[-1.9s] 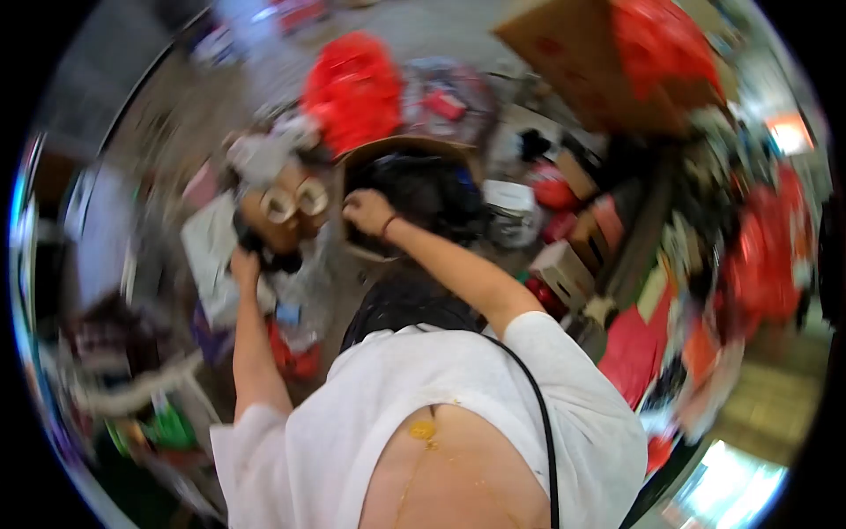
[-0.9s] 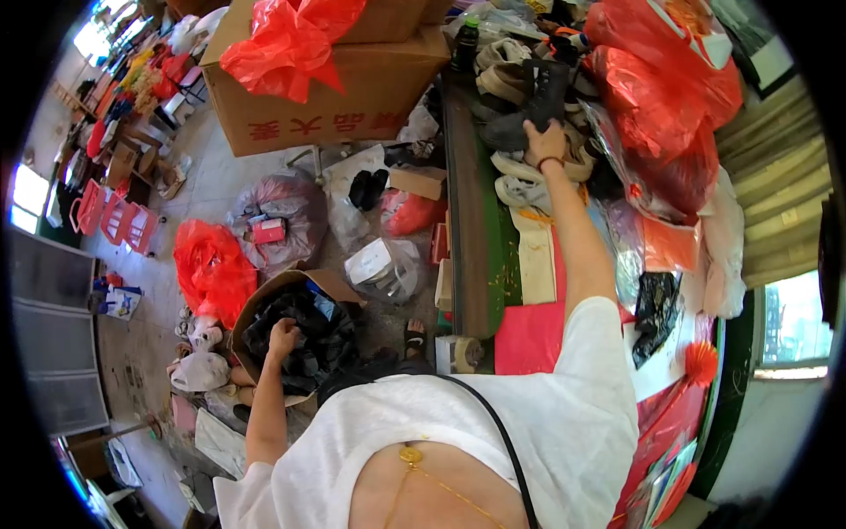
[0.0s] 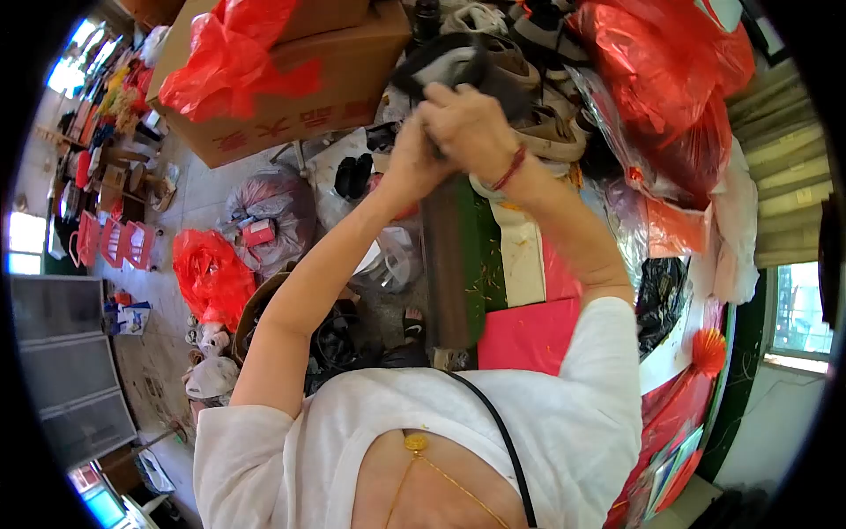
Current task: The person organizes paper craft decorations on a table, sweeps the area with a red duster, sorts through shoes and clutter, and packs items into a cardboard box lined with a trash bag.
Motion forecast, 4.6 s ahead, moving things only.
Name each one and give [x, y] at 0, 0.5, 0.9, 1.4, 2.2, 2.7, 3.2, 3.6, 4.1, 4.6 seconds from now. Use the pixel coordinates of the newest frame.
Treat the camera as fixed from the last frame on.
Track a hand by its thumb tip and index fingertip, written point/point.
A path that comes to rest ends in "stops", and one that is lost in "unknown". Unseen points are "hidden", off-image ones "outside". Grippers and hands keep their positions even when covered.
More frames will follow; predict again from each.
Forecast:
black boot: [456, 73] [315, 243] [272, 306] [244, 347] [249, 416] [240, 435] stops
white sneaker with black stripes: [509, 189] [509, 189] [509, 189] [509, 189] hidden hidden [498, 182] [525, 144] [560, 176] [540, 170]
tan slip-on shoe: [549, 136] [549, 136] [549, 136] [473, 166] [286, 261] hidden hidden hidden hidden hidden
left hand: [442, 145]/[431, 115] [294, 259]/[290, 252] [257, 312]/[254, 309] [232, 355]/[228, 355] [234, 421]/[235, 426] [211, 456]/[213, 454] [247, 339]/[250, 339] [355, 233]/[356, 229] [372, 242]/[372, 236] [374, 228]/[371, 212]
right hand: [441, 123]/[440, 112] [515, 167]/[522, 123] [512, 163]/[497, 126] [528, 163]/[509, 132] [250, 318]/[236, 292] [193, 393]/[183, 371] [492, 206]/[512, 186] [532, 164]/[542, 162] [587, 175]/[586, 177] [567, 191]/[565, 190]

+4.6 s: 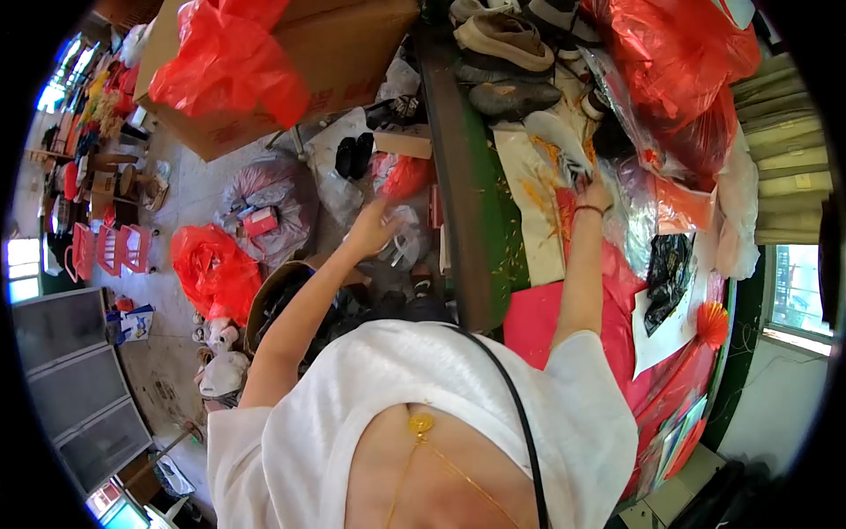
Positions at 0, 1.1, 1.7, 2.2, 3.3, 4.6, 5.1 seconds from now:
cardboard box lined with a black trash bag: [311, 304] [311, 304] [311, 304] [311, 304] [311, 304] [311, 304] [319, 321]
white sneaker with black stripes: [560, 148] [266, 245] [220, 260] [194, 278] hidden [255, 408] [255, 408]
left hand: [401, 217]/[396, 200] [253, 280]/[258, 264] [214, 304]/[211, 287] [217, 334]/[202, 327] [284, 338]/[285, 335] [289, 413]/[292, 413] [315, 381]/[323, 384]
right hand: [590, 171]/[588, 171] [303, 304]/[291, 293] [247, 323]/[234, 308] [295, 323]/[287, 305] [506, 232]/[516, 221] [337, 322]/[347, 317] [309, 275]/[319, 266]

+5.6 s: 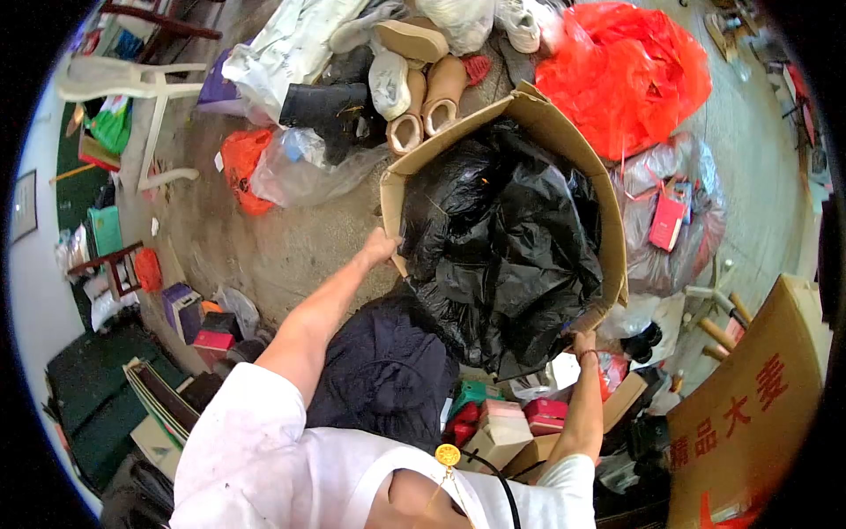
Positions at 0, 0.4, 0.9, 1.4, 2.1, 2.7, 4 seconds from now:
cardboard box lined with a black trash bag: [502, 235] [498, 293] [482, 324] [282, 294] [130, 256] [106, 267] [96, 256]
left hand: [400, 237]/[395, 242] [365, 305]/[359, 312] [311, 371]/[309, 375] [211, 394]/[218, 391] [127, 367]/[132, 373] [110, 346]/[113, 349] [100, 308]/[101, 309]
right hand: [572, 330]/[571, 326] [614, 360]/[611, 360] [581, 317]/[582, 313] [286, 277]/[318, 263] [109, 186]/[117, 172] [78, 205]/[82, 200] [68, 214]/[68, 211]

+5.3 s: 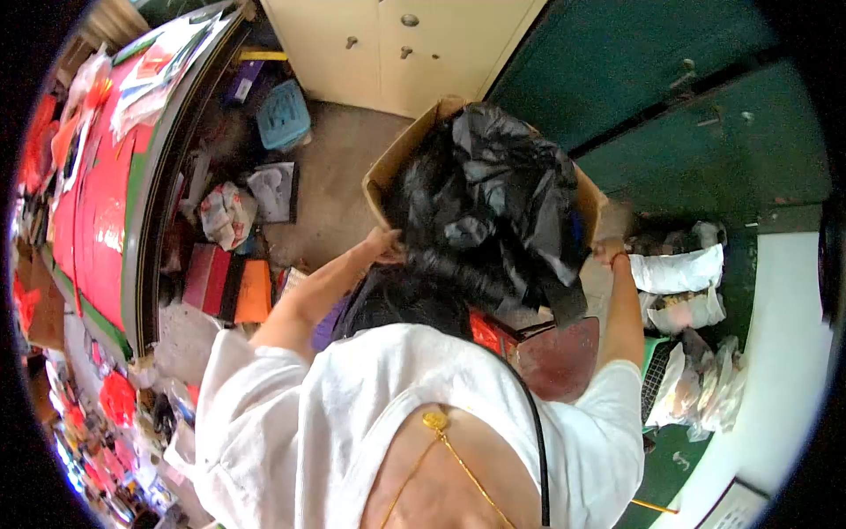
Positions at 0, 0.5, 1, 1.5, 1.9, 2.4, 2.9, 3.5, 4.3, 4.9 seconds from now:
cardboard box lined with a black trash bag: [486, 205] [444, 189] [444, 189] [444, 189] [444, 189] hidden hidden hidden hidden hidden
left hand: [397, 233]/[397, 244] [329, 332]/[329, 335] [374, 410]/[379, 411] [374, 479]/[380, 478] [318, 478]/[322, 476] [236, 489]/[239, 487] [186, 471]/[188, 470] [112, 411]/[115, 410] [85, 377]/[86, 377] [41, 282]/[42, 279]
right hand: [577, 281]/[573, 282] [566, 297]/[562, 299] [524, 224]/[522, 228] [377, 303]/[376, 298] [302, 355]/[301, 348] [161, 339]/[160, 333] [112, 368]/[111, 362] [88, 345]/[89, 341] [56, 314]/[57, 309] [40, 242]/[42, 239]

